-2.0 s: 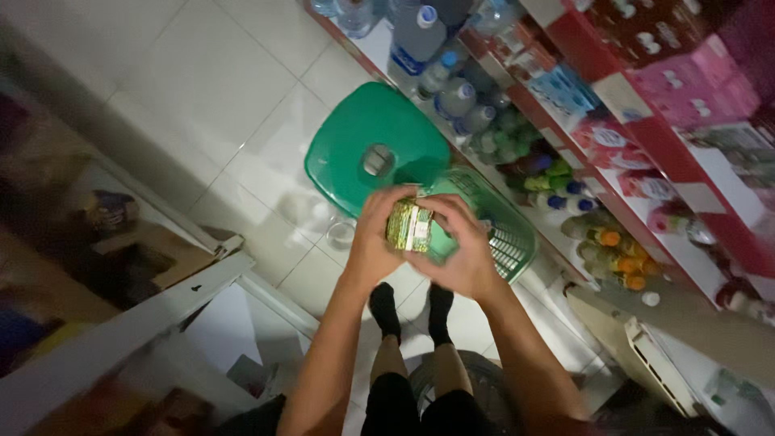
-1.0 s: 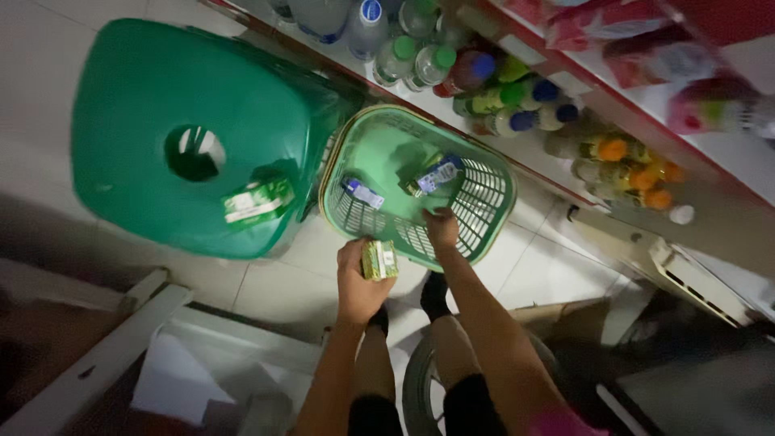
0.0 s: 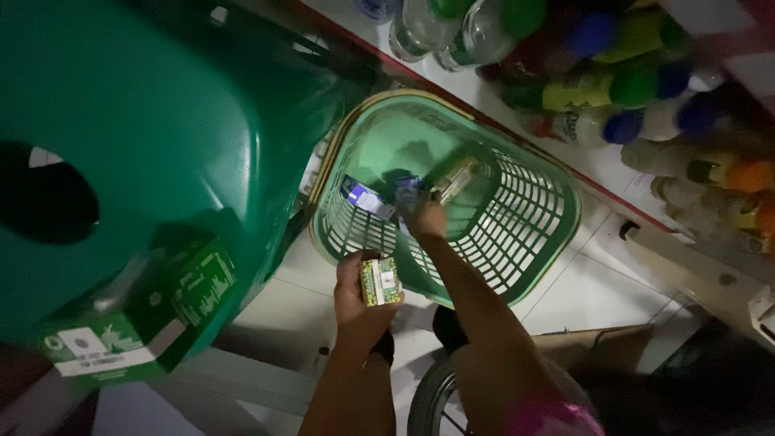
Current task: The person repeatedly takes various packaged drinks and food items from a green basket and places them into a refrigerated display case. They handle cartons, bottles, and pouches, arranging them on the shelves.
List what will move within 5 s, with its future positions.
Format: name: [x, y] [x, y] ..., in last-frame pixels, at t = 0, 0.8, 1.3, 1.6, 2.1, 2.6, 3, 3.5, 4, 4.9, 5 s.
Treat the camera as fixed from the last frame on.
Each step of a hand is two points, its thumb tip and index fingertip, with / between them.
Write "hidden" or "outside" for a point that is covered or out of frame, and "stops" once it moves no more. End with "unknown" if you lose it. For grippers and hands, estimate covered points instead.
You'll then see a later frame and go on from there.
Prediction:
yellow-green patterned drink carton: [380, 281] [353, 312] hidden hidden hidden hidden hidden hidden hidden hidden hidden
yellow-green patterned drink carton: [454, 180] [501, 312] hidden hidden hidden hidden hidden hidden hidden hidden hidden
left hand: [402, 289]/[373, 252] [411, 360]/[371, 278] unknown
right hand: [399, 205]/[423, 191] [426, 273]/[436, 223] unknown

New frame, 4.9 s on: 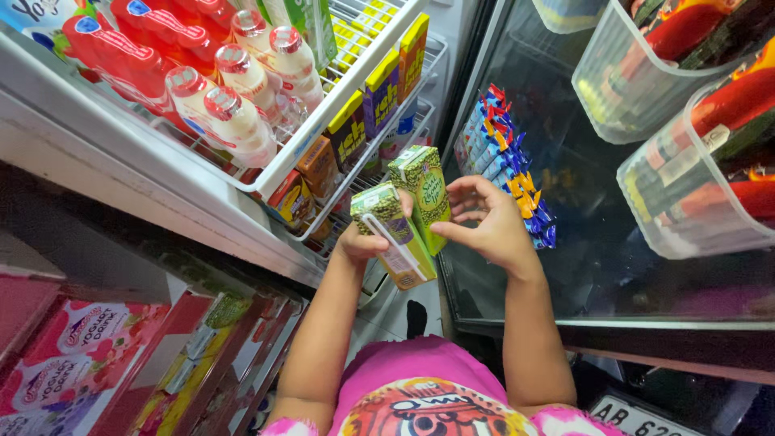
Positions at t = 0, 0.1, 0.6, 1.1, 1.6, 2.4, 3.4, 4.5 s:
yellow-green patterned drink carton: [392, 235] [396, 230] [408, 206] [378, 193] [379, 188] [406, 170] [419, 111] outside
yellow-green patterned drink carton: [423, 196] [425, 190] [422, 148] outside outside hidden hidden outside
left hand: [382, 246]/[402, 212] [388, 242]/[406, 209] [415, 219]/[416, 150] [396, 198]/[378, 143] [381, 173]/[375, 150] [426, 152]/[380, 148] [422, 137]/[376, 98] [401, 136]/[381, 103]
right hand: [436, 230]/[447, 191] [431, 229]/[449, 187] [429, 189]/[437, 153] outside outside [431, 205]/[429, 175] [412, 144]/[437, 100] outside

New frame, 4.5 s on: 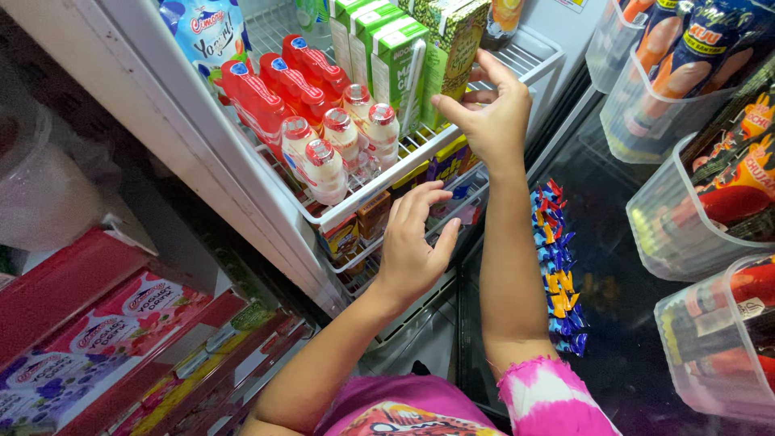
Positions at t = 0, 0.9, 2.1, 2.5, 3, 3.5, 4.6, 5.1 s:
yellow-green patterned drink carton: [455, 61] [467, 68] [493, 228] [534, 210] [561, 118] [511, 89] [496, 89] [500, 91]
yellow-green patterned drink carton: [425, 18] [441, 14] [473, 208] [485, 211] [474, 212] [474, 211] [487, 195] [511, 186]
left hand: [454, 224]/[446, 194] [447, 229]/[439, 203] [483, 265]/[451, 215] [503, 264]/[464, 218] [487, 253]/[451, 217] [485, 254]/[452, 214] [488, 226]/[466, 197] [510, 228]/[483, 188]
right hand: [437, 99]/[462, 49] [467, 105]/[445, 38] [485, 250]/[505, 207] [511, 230]/[532, 202] [538, 131]/[575, 118] [499, 118]/[515, 94] [502, 105]/[507, 98] [497, 203]/[528, 183]

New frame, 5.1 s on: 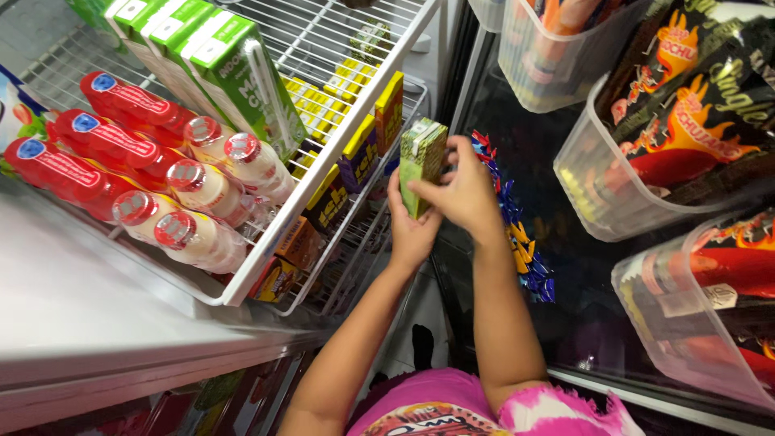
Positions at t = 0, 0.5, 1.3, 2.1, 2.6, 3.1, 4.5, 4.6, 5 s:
yellow-green patterned drink carton: [423, 167] [448, 60] [409, 61] [405, 74] [400, 72] [400, 72] hidden hidden hidden
left hand: [442, 205]/[401, 166] [432, 218]/[401, 178] [422, 222]/[406, 194] [409, 239]/[394, 214] [401, 242]/[387, 218] [397, 247]/[384, 224] outside outside outside
right hand: [417, 187]/[445, 149] [438, 78]/[476, 46] [409, 95]/[424, 55] [381, 114]/[386, 97] [409, 111]/[415, 83] [421, 124]/[398, 102] outside outside outside

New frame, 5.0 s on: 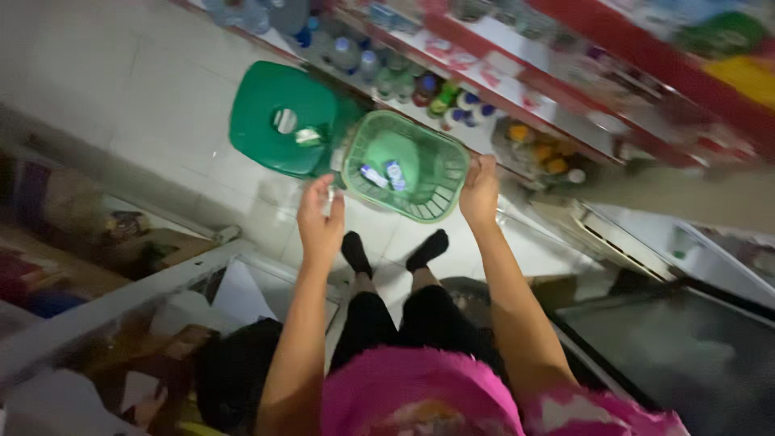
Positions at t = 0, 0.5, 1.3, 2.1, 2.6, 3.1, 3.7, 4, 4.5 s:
purple yogurt drink carton: [373, 176] [373, 176] [386, 166] [388, 160] [390, 157] [377, 134] outside hidden hidden
purple yogurt drink carton: [395, 174] [395, 174] [395, 174] [397, 158] [401, 160] [398, 166] outside hidden hidden
left hand: [340, 195]/[330, 178] [380, 208]/[377, 197] [390, 197]/[390, 190] [390, 195]/[390, 188] [390, 195]/[389, 188] [423, 204]/[404, 170] [502, 241]/[475, 169] [587, 354]/[594, 295] outside/[741, 410]
right hand: [474, 166]/[477, 163] [416, 206]/[431, 187] [397, 180]/[398, 175] [405, 180]/[422, 161] [409, 171]/[426, 160] [407, 206]/[439, 190] [542, 232]/[584, 180] [634, 330]/[748, 307] outside

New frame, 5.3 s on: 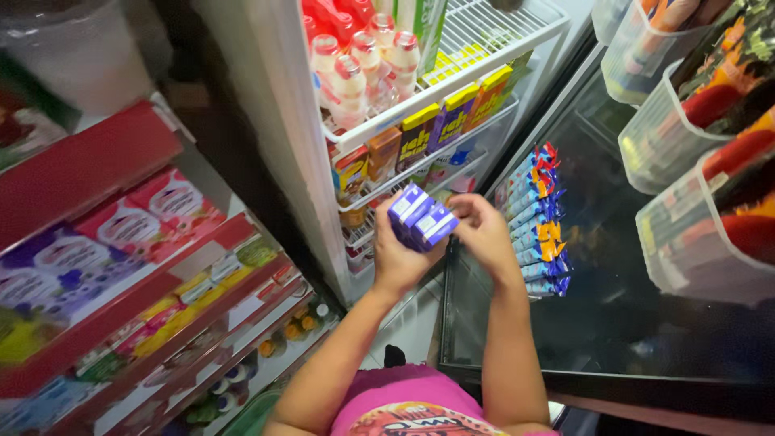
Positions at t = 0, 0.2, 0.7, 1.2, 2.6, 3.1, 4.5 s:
purple yogurt drink carton: [409, 211] [425, 178] [439, 127] [436, 126] [444, 120] [442, 112] outside
purple yogurt drink carton: [432, 228] [449, 194] [478, 143] outside outside outside hidden
left hand: [447, 232]/[401, 194] [464, 201]/[417, 161] [453, 134]/[437, 118] [443, 122]/[430, 107] [450, 120]/[438, 104] [445, 109]/[431, 84] outside
right hand: [447, 219]/[450, 200] [447, 237]/[454, 202] [469, 176]/[489, 141] outside outside [480, 38]/[491, 21] outside

